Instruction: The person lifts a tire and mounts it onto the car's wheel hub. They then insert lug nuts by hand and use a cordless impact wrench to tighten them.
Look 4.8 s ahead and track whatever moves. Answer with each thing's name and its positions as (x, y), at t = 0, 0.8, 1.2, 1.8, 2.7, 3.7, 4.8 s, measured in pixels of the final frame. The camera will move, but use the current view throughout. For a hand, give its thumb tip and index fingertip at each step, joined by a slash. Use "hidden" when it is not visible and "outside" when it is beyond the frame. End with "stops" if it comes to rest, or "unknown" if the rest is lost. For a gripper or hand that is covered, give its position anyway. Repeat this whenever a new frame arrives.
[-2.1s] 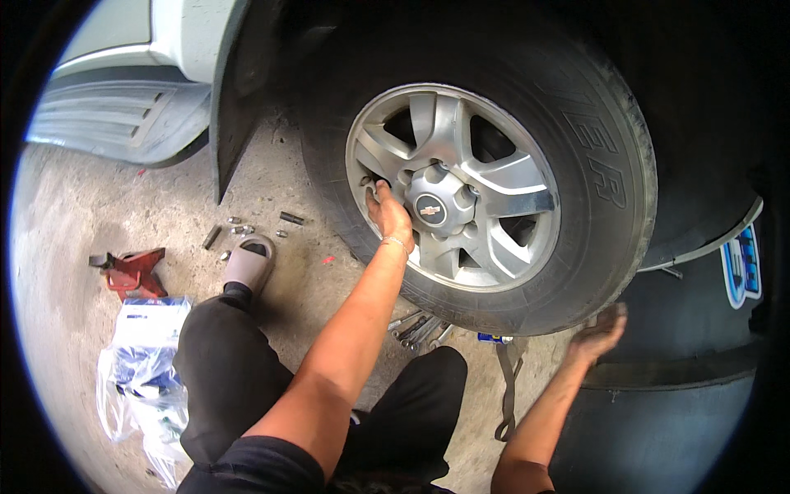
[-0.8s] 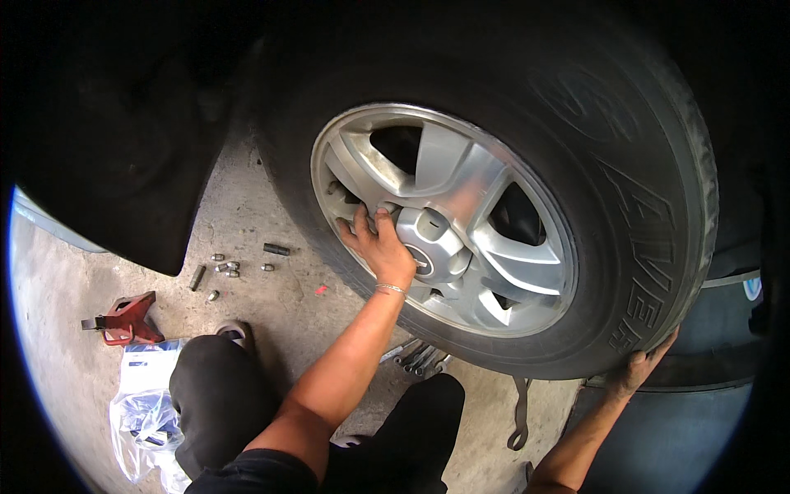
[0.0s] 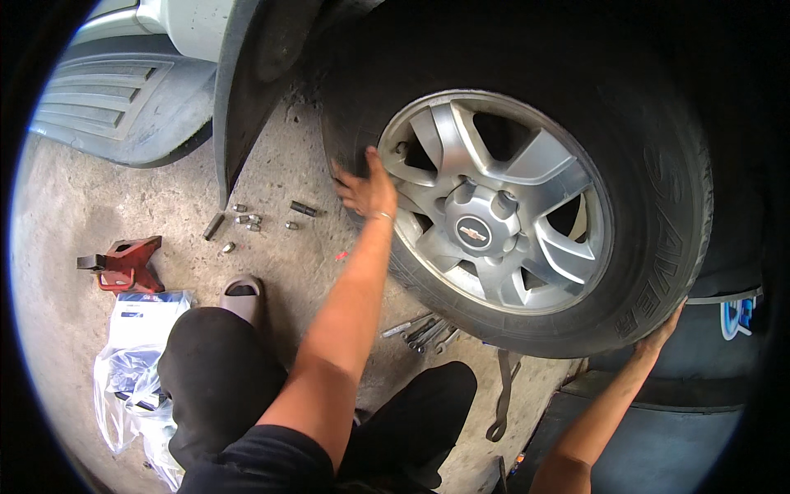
left hand: (374, 151)/(335, 167) (343, 151)/(315, 160) (346, 144)/(318, 149) (363, 115)/(317, 113) (408, 160)/(331, 121) (386, 174)/(328, 139) (278, 233)/(276, 220)
right hand: (683, 301)/(672, 280) (677, 328)/(685, 312) (666, 340)/(680, 317) (634, 353)/(640, 332) (606, 355)/(625, 342) (372, 354)/(374, 333) (347, 347)/(348, 331)

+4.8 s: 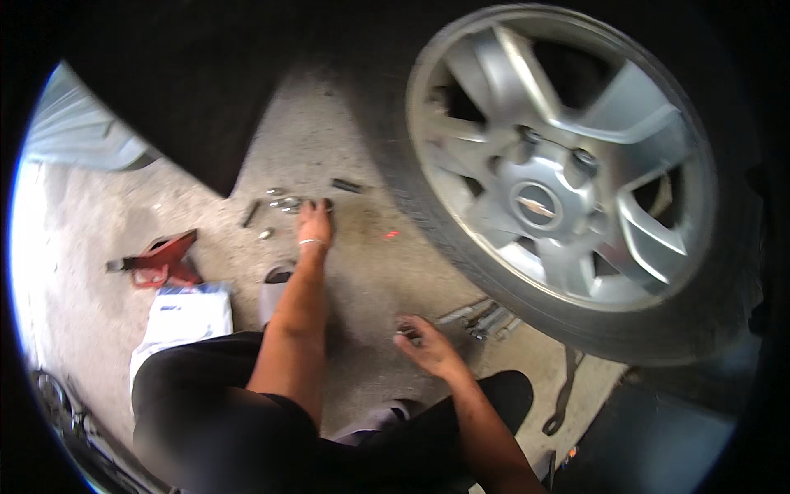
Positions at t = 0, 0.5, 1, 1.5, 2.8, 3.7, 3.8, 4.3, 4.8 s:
bunch of chrome lug nuts: (286, 204) (282, 208) (279, 208) (281, 211) (382, 277) (514, 213) (518, 212) (521, 210) (523, 206)
chrome lug nut: hidden hidden hidden hidden (425, 293) (578, 253) (583, 253) (590, 217) (592, 214)
left hand: (324, 213)/(322, 200) (305, 205)/(297, 193) (300, 204)/(284, 202) (298, 209)/(285, 202) (396, 244)/(393, 250) (541, 210)/(511, 216) (543, 212)/(512, 216) (544, 218)/(514, 219) (546, 215)/(510, 228)
right hand: (395, 340)/(399, 321) (392, 358)/(395, 333) (394, 378)/(396, 351) (393, 389)/(392, 360) (413, 300)/(418, 276) (574, 263)/(582, 258) (577, 260)/(585, 258) (584, 223)/(585, 231) (595, 213)/(586, 219)

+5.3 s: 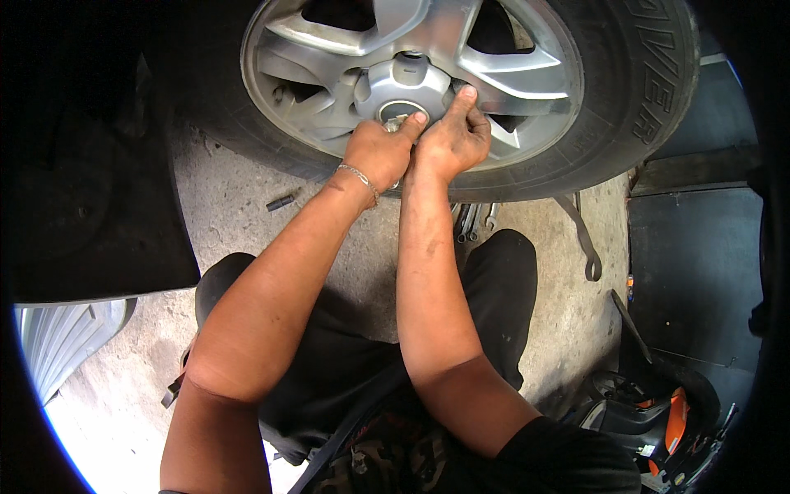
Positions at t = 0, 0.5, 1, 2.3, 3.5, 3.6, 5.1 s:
bunch of chrome lug nuts: (394, 125) (392, 117) (356, 101) (364, 155) (364, 165) (364, 167) (340, 146)
left hand: (422, 117)/(404, 142) (422, 107)/(408, 127) (384, 75)/(380, 95) (329, 96)/(362, 117) (325, 105)/(359, 130) (326, 107)/(360, 133) (324, 114)/(341, 126)
right hand: (467, 90)/(452, 103) (454, 95)/(464, 94) (456, 94)/(458, 100) (450, 94)/(450, 101) (402, 158)/(402, 153) (372, 183)/(373, 172) (440, 127)/(444, 124)

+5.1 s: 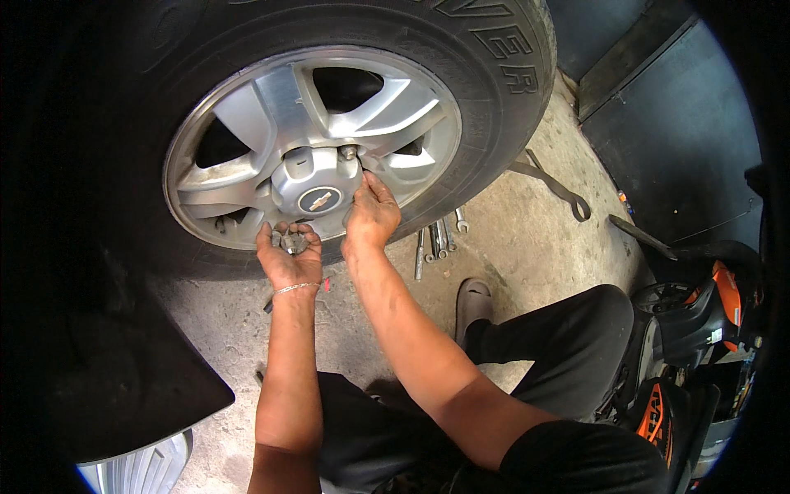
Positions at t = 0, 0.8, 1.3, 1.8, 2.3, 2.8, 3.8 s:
chrome lug nut: (363, 174) (373, 170) (376, 170) stops
right hand: (361, 181)/(365, 175) (368, 174)/(362, 173) (365, 179)/(372, 173) (375, 172)/(363, 177) (371, 173)/(369, 175) (365, 178)/(373, 172) (366, 170)/(368, 172)

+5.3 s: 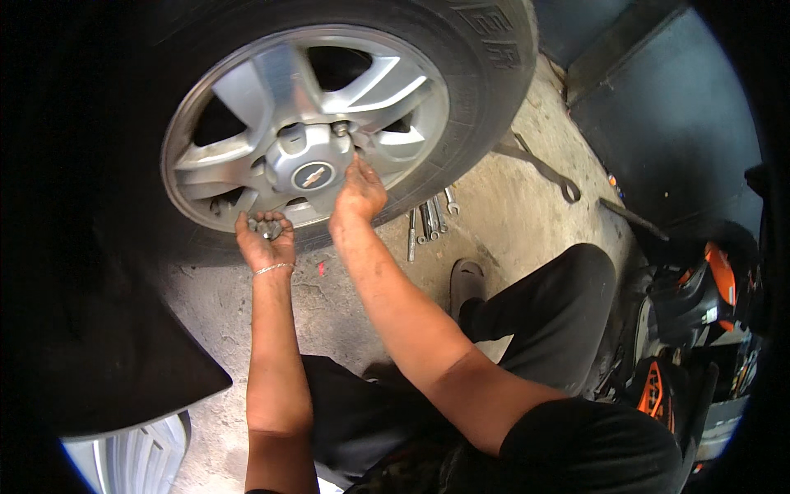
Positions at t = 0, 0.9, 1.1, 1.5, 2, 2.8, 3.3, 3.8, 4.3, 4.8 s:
bunch of chrome lug nuts: (265, 228) (267, 229) (280, 226) (293, 228) (306, 243) hidden hidden hidden hidden hidden
chrome lug nut: hidden hidden hidden hidden (321, 244) (318, 204) (309, 210) (308, 204) (327, 198) (333, 193)
left hand: (240, 211)/(258, 216) (243, 210)/(260, 212) (256, 209)/(275, 211) (269, 211)/(289, 214) (288, 217)/(310, 222) (302, 248)/(295, 244) (265, 251)/(265, 237) (295, 233)/(289, 226) (324, 221)/(317, 221) (330, 213)/(322, 215)
right hand: (351, 157)/(351, 155) (352, 156)/(349, 159) (353, 153)/(346, 163) (353, 150)/(344, 166) (327, 251)/(324, 236) (319, 206)/(314, 204) (303, 200)/(303, 199) (309, 194)/(305, 197) (325, 189)/(326, 188) (337, 183)/(330, 185)

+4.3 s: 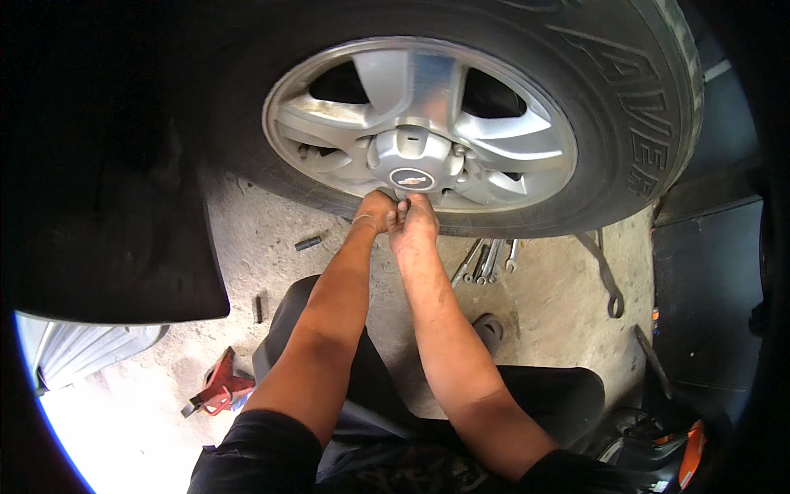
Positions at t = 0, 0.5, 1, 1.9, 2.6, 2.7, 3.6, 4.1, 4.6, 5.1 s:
bunch of chrome lug nuts: hidden hidden hidden hidden hidden hidden (400, 204) (434, 208) (458, 208) (473, 221)
chrome lug nut: hidden hidden hidden hidden hidden hidden (389, 204) (381, 173) (396, 154) (395, 155)
left hand: (392, 213)/(386, 209) (403, 209)/(394, 206) (404, 214)/(396, 208) (398, 210)/(391, 208) (390, 212)/(380, 209) (393, 212)/(383, 209) (398, 208)/(391, 194) (389, 177)/(374, 166) (398, 159)/(394, 156) (394, 157)/(394, 154)
right hand: (412, 188)/(413, 189) (426, 189)/(418, 188) (425, 188)/(418, 187) (416, 187)/(412, 188) (406, 180)/(402, 185) (408, 179)/(405, 184) (400, 192)/(379, 192) (427, 192)/(426, 193) (454, 192)/(455, 195) (470, 204)/(471, 206)

